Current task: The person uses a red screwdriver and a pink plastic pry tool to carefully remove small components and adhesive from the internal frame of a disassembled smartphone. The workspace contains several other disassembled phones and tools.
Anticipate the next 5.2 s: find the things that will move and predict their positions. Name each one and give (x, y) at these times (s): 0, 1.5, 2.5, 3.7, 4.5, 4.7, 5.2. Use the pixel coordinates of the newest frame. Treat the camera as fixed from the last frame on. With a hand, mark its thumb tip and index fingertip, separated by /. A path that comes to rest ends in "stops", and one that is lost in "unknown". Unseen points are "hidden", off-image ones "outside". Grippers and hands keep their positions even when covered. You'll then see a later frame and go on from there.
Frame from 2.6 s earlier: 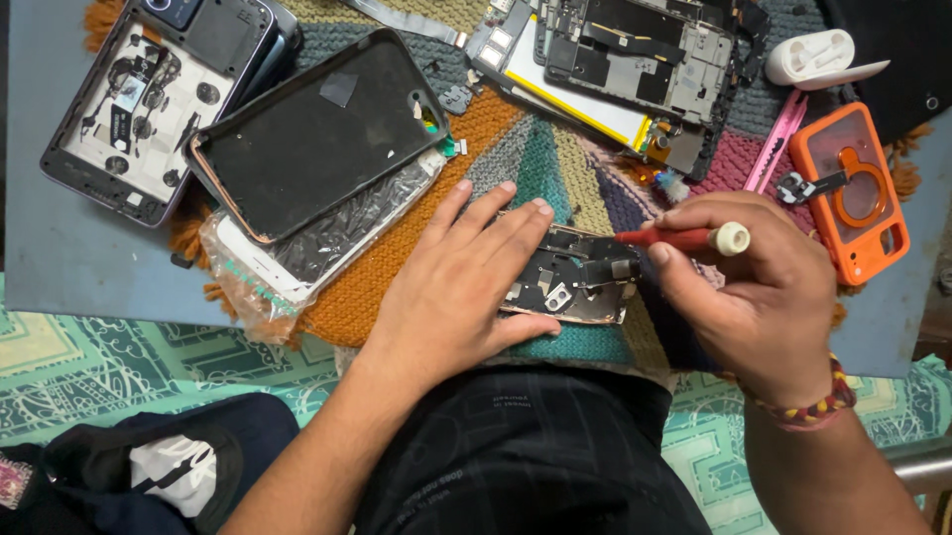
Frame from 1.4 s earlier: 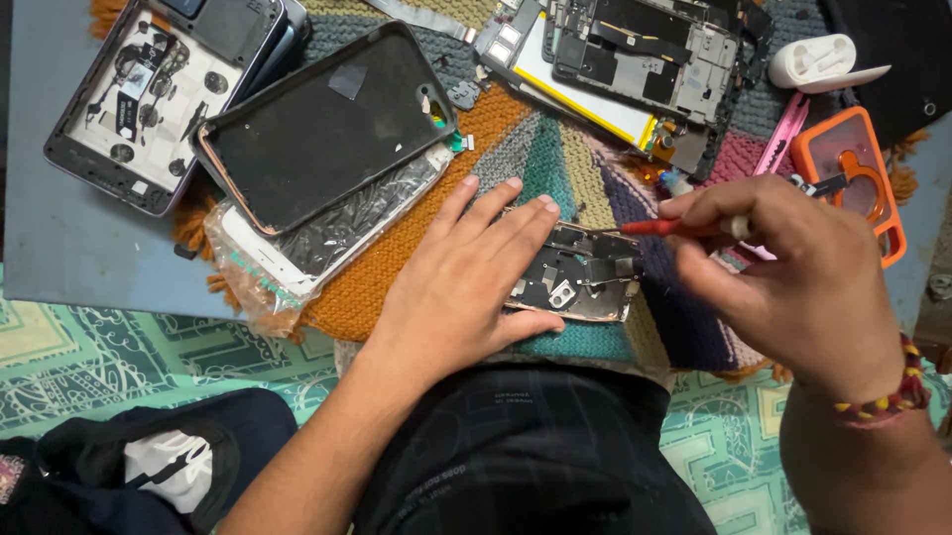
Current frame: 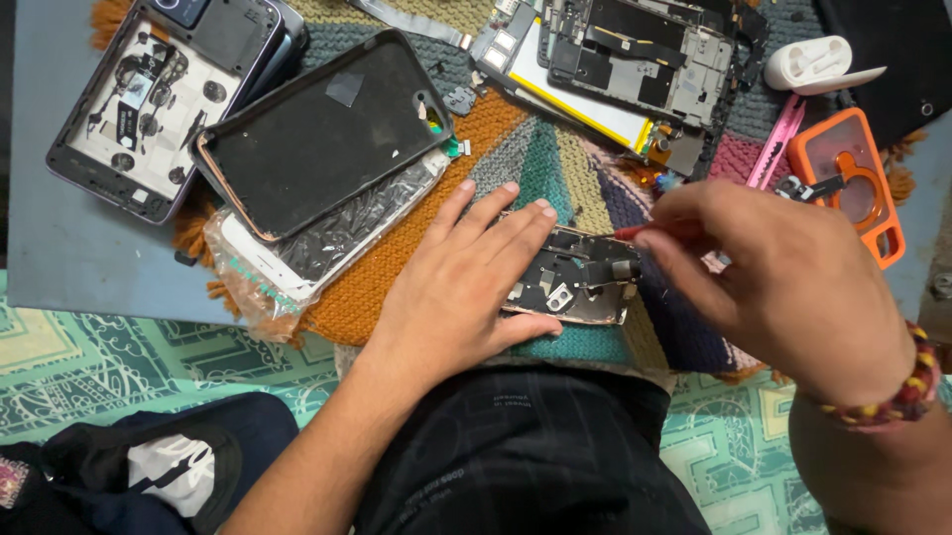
red screwdriver: (662, 230) (655, 240) (689, 242) (716, 191) (693, 219) (687, 227) (672, 246)
left hand: (555, 335)/(547, 214) (560, 333)/(547, 212) (563, 334)/(553, 215) (562, 332)/(548, 190) (562, 331)/(548, 189) (561, 332)/(547, 187) (510, 273)/(483, 154)
right hand: (649, 257)/(657, 216) (634, 257)/(654, 231) (646, 267)/(646, 227) (675, 225)/(687, 206) (590, 259)/(600, 238) (588, 256)/(601, 238) (645, 250)/(658, 227)

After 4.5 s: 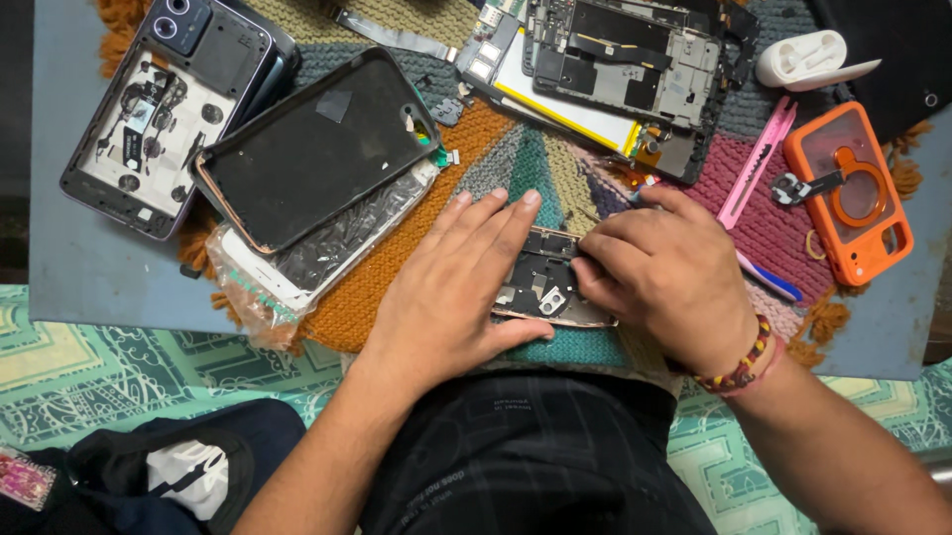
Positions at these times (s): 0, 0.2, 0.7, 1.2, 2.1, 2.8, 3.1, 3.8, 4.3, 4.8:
red screwdriver: (664, 223) (658, 230) (642, 249) (642, 249) (699, 242) (646, 243) (640, 242) (638, 236) (606, 247) (619, 239)
left hand: (550, 336)/(528, 197) (550, 337)/(528, 196) (496, 280)/(461, 166) (439, 256)/(417, 185) (527, 332)/(503, 223) (529, 327)/(505, 241) (529, 326)/(504, 240) (573, 343)/(546, 231) (583, 336)/(545, 231) (581, 333)/(547, 230)
right hand: (578, 264)/(586, 243) (576, 262)/(587, 244) (632, 254)/(644, 231) (702, 272)/(711, 241) (731, 247)/(744, 218) (675, 253)/(681, 218) (666, 251)/(672, 218) (624, 250)/(660, 225) (613, 273)/(627, 244) (616, 258)/(645, 229)

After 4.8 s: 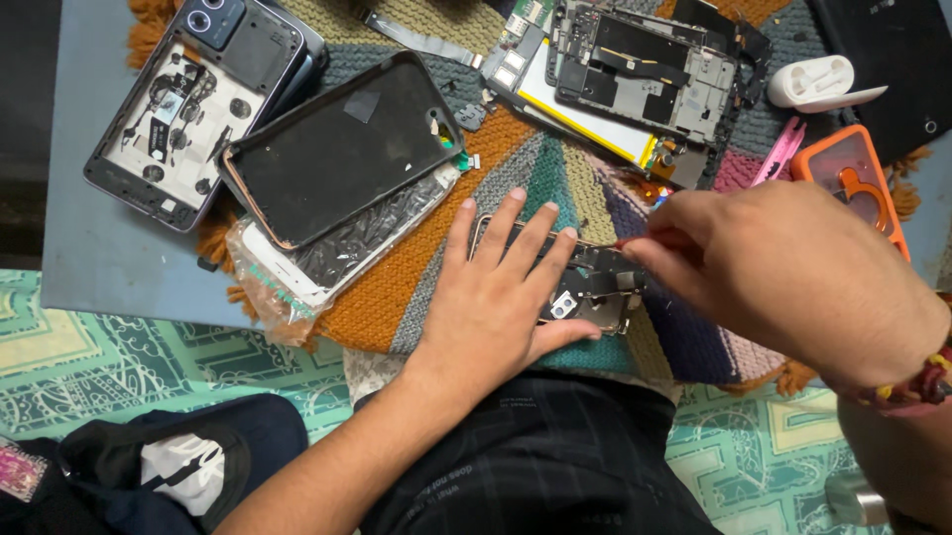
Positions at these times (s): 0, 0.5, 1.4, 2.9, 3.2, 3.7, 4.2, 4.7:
red screwdriver: (649, 242) (628, 249) (635, 247) (648, 246) (643, 250) stops
right hand: (636, 262)/(663, 235) (647, 272)/(625, 258) (650, 274)/(648, 247) (668, 273)/(663, 244) stops

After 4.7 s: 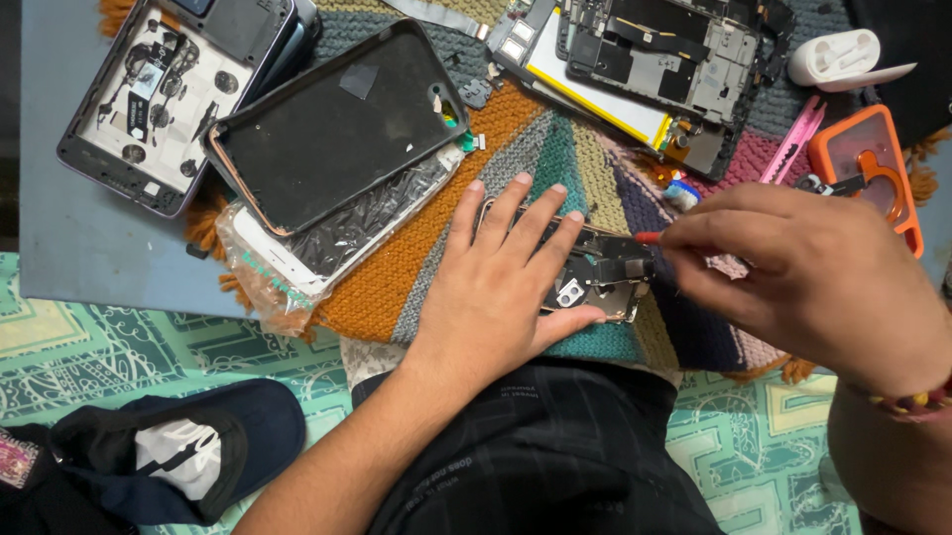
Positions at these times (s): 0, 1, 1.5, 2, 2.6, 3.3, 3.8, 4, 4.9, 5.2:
red screwdriver: (656, 238) (658, 233) (662, 235) (656, 237) (654, 236) (656, 234) (675, 240) (700, 252) (712, 261) (727, 258)
right hand: (676, 264)/(678, 234) (681, 262)/(682, 230) (678, 264)/(681, 235) (675, 266)/(681, 236) (676, 265)/(678, 235) (676, 265)/(679, 235) (693, 268)/(694, 240) (698, 264)/(700, 242) (705, 265)/(694, 253) (715, 267)/(717, 251)

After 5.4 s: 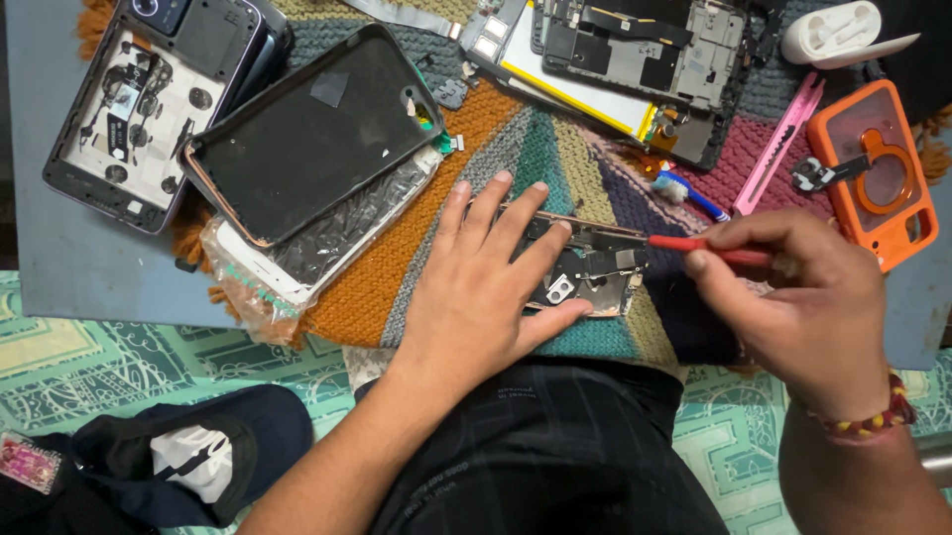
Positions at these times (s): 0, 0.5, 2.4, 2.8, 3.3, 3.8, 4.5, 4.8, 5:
red screwdriver: (699, 247) (758, 231) (772, 168) stops
pink utility knife: (778, 146) (778, 146) (835, 140) (812, 201) (750, 261) (728, 262) (735, 248) (728, 243) (725, 235)
left hand: (583, 311)/(563, 226) (582, 306)/(559, 223) (589, 330)/(562, 218) stops
right hand: (701, 256)/(717, 236) (784, 229)/(802, 213) (799, 205)/(805, 169) (732, 229)/(738, 208) (655, 244)/(676, 243) (644, 248)/(664, 239) (648, 240)/(666, 234) (648, 251)/(650, 233) (655, 260)/(647, 240)

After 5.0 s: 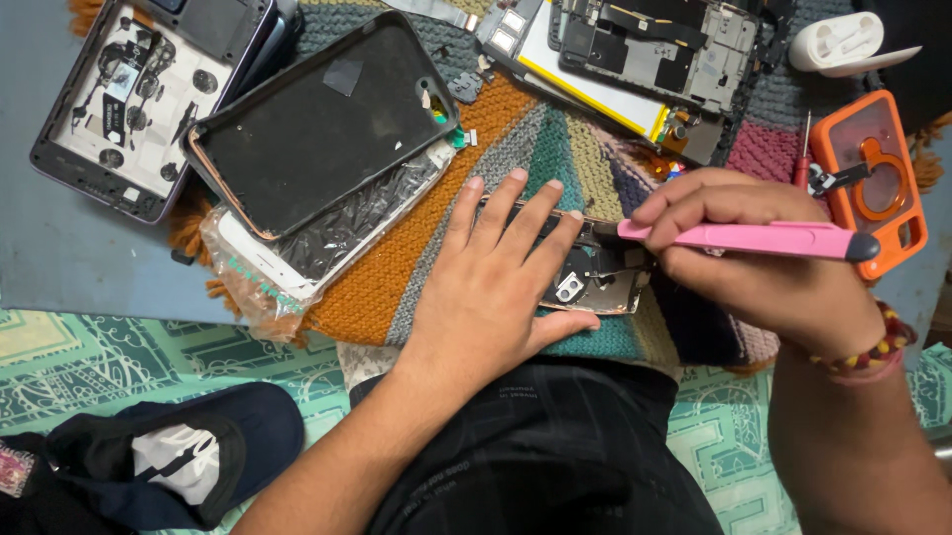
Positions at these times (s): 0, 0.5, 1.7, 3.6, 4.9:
pink utility knife: (747, 238) (741, 208) (728, 255) (746, 228) (828, 183)
right hand: (664, 261)/(657, 241) (646, 233)/(665, 189) (656, 268)/(666, 254) (671, 248)/(703, 219) (703, 243)/(711, 227)

